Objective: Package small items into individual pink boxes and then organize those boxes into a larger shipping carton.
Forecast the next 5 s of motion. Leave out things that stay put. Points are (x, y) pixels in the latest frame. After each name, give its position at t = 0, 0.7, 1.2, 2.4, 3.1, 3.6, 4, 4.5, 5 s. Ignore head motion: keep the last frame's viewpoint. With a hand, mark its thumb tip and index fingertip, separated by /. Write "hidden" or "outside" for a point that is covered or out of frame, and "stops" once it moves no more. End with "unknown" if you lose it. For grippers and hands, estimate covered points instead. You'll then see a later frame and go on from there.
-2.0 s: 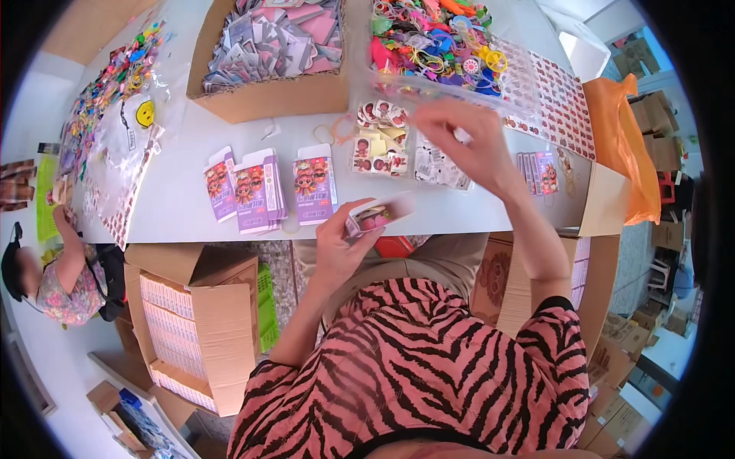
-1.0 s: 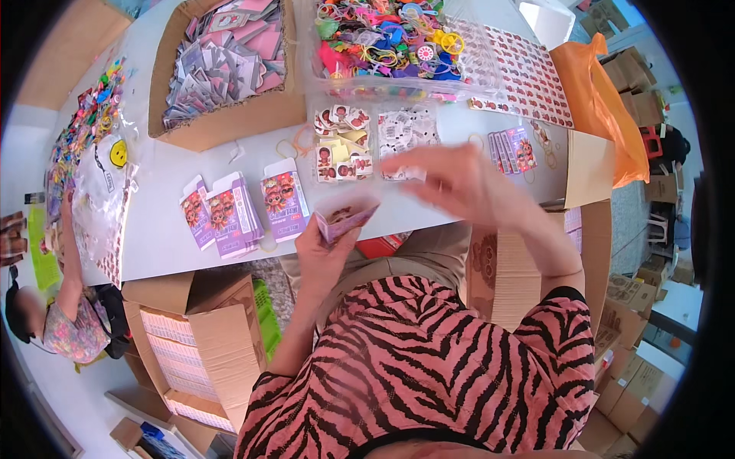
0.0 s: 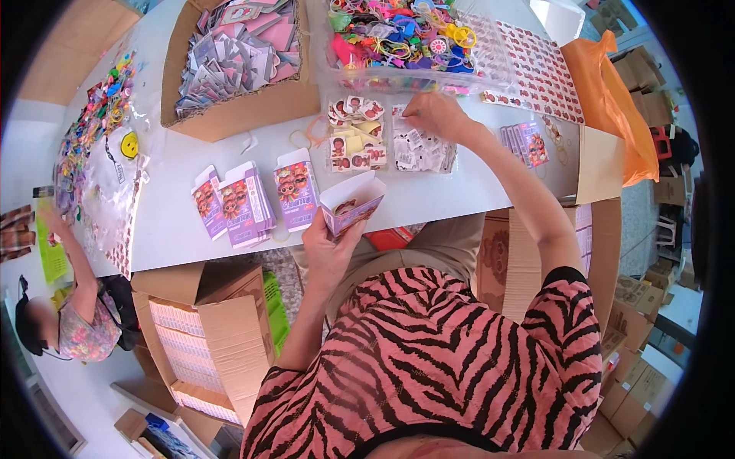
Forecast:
pink-purple doll-print box: (351, 204) (373, 194) (371, 195) (369, 196) (367, 194) (381, 216) (366, 222) (360, 225) (337, 219)
small white printed packet: (404, 116) (396, 157) (375, 180) (368, 186) hidden hidden hidden hidden hidden
left hand: (360, 221)/(345, 199) (379, 211)/(365, 185) (379, 213)/(367, 188) (382, 214)/(371, 190) (374, 213)/(361, 192) (383, 231)/(375, 210) (364, 236)/(356, 215) (359, 240)/(349, 218) (344, 230)/(337, 209)
right hand: (410, 120)/(407, 117) (415, 148)/(410, 137) (390, 178)/(393, 164) (378, 182)/(398, 169) (407, 163)/(405, 149) (379, 123)/(381, 115) (361, 127)/(357, 120) (296, 145)/(293, 141) (372, 21)/(364, 13)

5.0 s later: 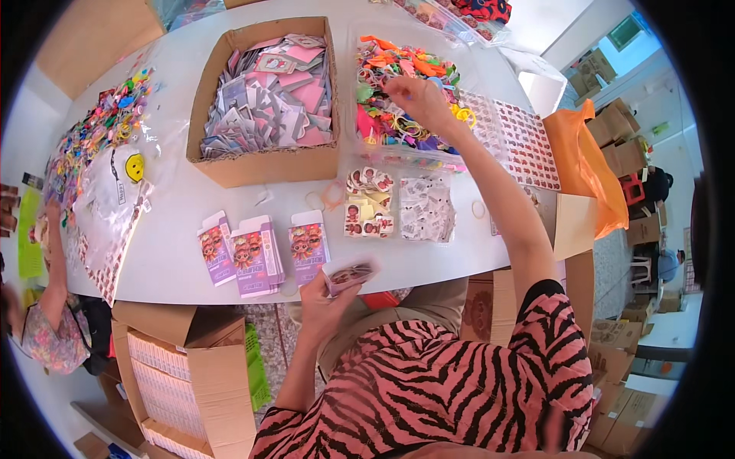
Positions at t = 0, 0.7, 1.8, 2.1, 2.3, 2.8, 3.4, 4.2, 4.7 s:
pink-purple doll-print box: (349, 275) (364, 271) (382, 224) (383, 229) (383, 223) (386, 227) (385, 230) (395, 239) (401, 244)
yellow and pink plastic trinket: hidden (402, 111) (397, 201) (392, 206) (389, 208) (402, 212) (400, 219) hidden hidden
left hand: (356, 285)/(349, 266) (368, 280)/(367, 255) (393, 239)/(384, 222) (390, 242)/(381, 223) (393, 242)/(386, 218) (397, 244)/(386, 217) (397, 247)/(387, 223) (403, 256)/(395, 230) (398, 260)/(366, 209)
right hand: (393, 97)/(387, 88) (401, 114)/(405, 108) (416, 204)/(414, 196) (418, 218)/(398, 208) (419, 204)/(403, 187) (429, 213)/(422, 202) (425, 226)/(413, 215) (416, 238)/(413, 210) (419, 243)/(420, 221)

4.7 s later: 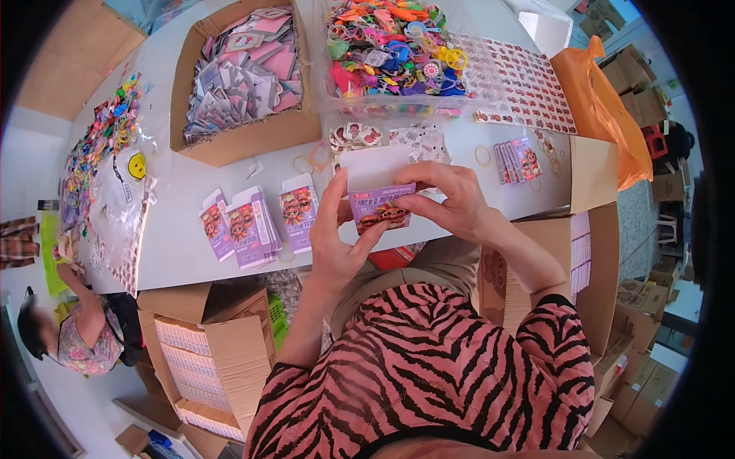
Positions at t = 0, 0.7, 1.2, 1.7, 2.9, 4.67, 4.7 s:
left hand: (383, 223)/(337, 171) (368, 216)/(335, 180) (389, 234)/(380, 206) (391, 232)/(381, 210) (391, 231)/(381, 202) (270, 225)/(220, 215) (269, 226)/(218, 216)
right hand: (400, 203)/(397, 178) (400, 216)/(396, 191) (404, 224)/(373, 195) (406, 218)/(384, 197) (414, 219)/(397, 187) (457, 177)/(444, 169) (453, 180)/(440, 172)

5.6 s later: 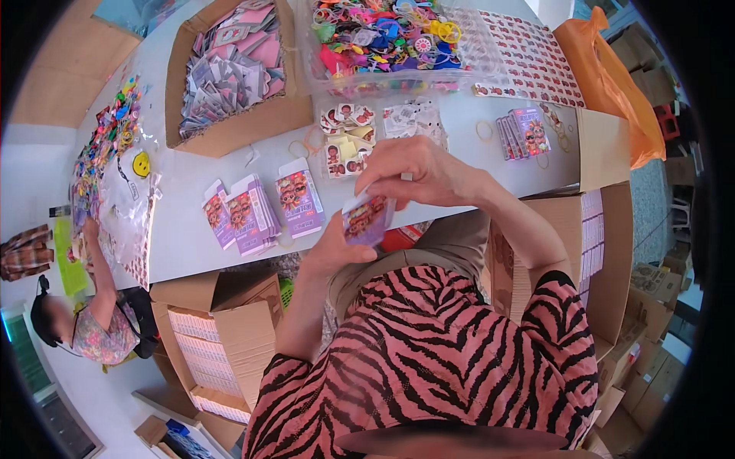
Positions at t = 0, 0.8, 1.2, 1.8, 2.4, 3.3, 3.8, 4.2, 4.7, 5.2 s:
pink-purple doll-print box: (366, 219) (369, 209) (375, 199) (376, 204) (379, 215) (386, 225) (375, 229) (381, 235) (406, 214) (357, 181)
left hand: (381, 257)/(381, 195) (386, 213)/(371, 181) (377, 215)/(334, 172) (374, 206)/(335, 172) (400, 232)/(397, 196) (404, 242)/(405, 209) (388, 229)/(387, 205) (395, 244)/(397, 218) (384, 240)/(359, 180) (385, 201)/(340, 172)
right hand: (379, 191)/(362, 184) (387, 206)/(376, 184) (394, 188)/(387, 168) (393, 194)/(392, 181) (393, 215)/(368, 175) (394, 202)/(378, 191) (392, 213)/(368, 197) (391, 218)/(364, 210) (408, 185)/(392, 186) (400, 207)/(387, 187)

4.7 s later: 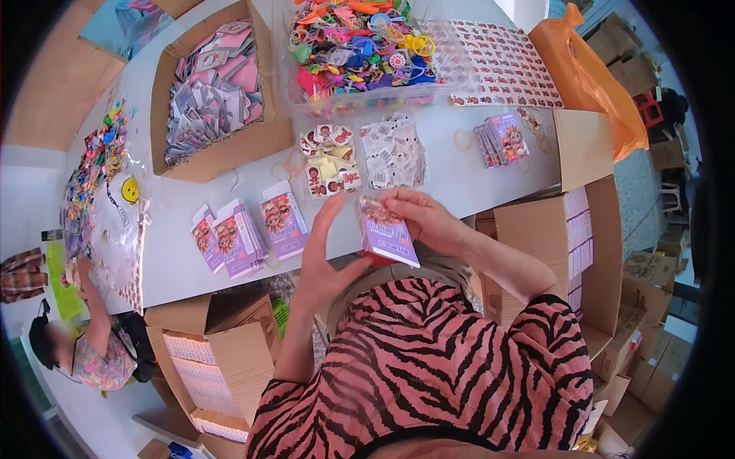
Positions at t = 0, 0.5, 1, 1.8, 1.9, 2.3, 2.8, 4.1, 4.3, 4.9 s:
pink-purple doll-print box: (387, 231) (341, 202) (355, 205) (329, 205) (329, 207) (317, 209) (297, 218) (316, 218) (316, 219) (302, 211)
grey and pink card packet: hidden hidden hidden hidden hidden hidden hidden (246, 113) (245, 114) (222, 116)
left hand: (368, 257)/(340, 200) (367, 219)/(322, 193) (368, 223)/(352, 200) (342, 221)/(329, 198) (340, 221)/(329, 203) (330, 223)/(318, 207) (310, 232)/(296, 213) (329, 234)/(316, 212) (329, 234)/(317, 213) (313, 227)/(298, 208)
right hand: (389, 201)/(373, 203) (382, 224)/(368, 205) (379, 215)/(374, 193) (394, 54)/(388, 46) (377, 53)/(369, 44) (266, 66)/(256, 58) (251, 66)/(240, 60) (256, 120)/(267, 107) (258, 118)/(263, 110) (253, 70)/(248, 69)

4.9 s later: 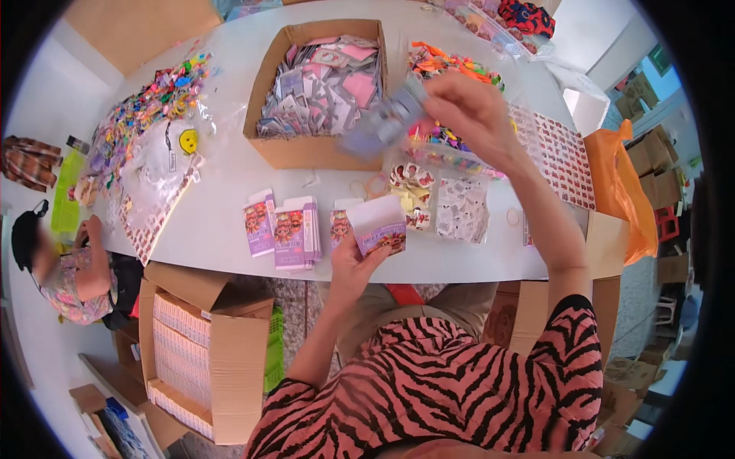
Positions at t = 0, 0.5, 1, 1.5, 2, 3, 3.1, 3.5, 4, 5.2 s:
pink-purple doll-print box: (379, 231) (400, 236) (399, 238) (391, 233) (392, 238) (404, 242) (405, 242) (415, 242) (432, 234) (420, 230)
grey and pink card packet: (382, 120) (415, 218) (411, 232) (389, 220) (391, 226) (405, 230) (406, 230) (415, 230) (432, 216) hidden
pink plastic trinket: hidden hidden hidden hidden hidden hidden hidden (472, 106) (440, 193) hidden
left hand: (384, 248)/(375, 227) (403, 253)/(398, 222) (406, 256)/(402, 230) (396, 250)/(391, 225) (400, 255)/(392, 233) (409, 260)/(406, 239) (409, 259)/(406, 238) (418, 260)/(415, 239) (434, 248)/(432, 229) (429, 246)/(424, 222)
right hand: (430, 101)/(422, 96) (454, 211)/(450, 201) (434, 234)/(430, 225) (461, 148)/(454, 125) (437, 103)/(446, 100) (473, 116)/(473, 111) (473, 113)/(475, 109) (472, 103)/(471, 106) (437, 180)/(438, 171) (454, 230)/(445, 213)

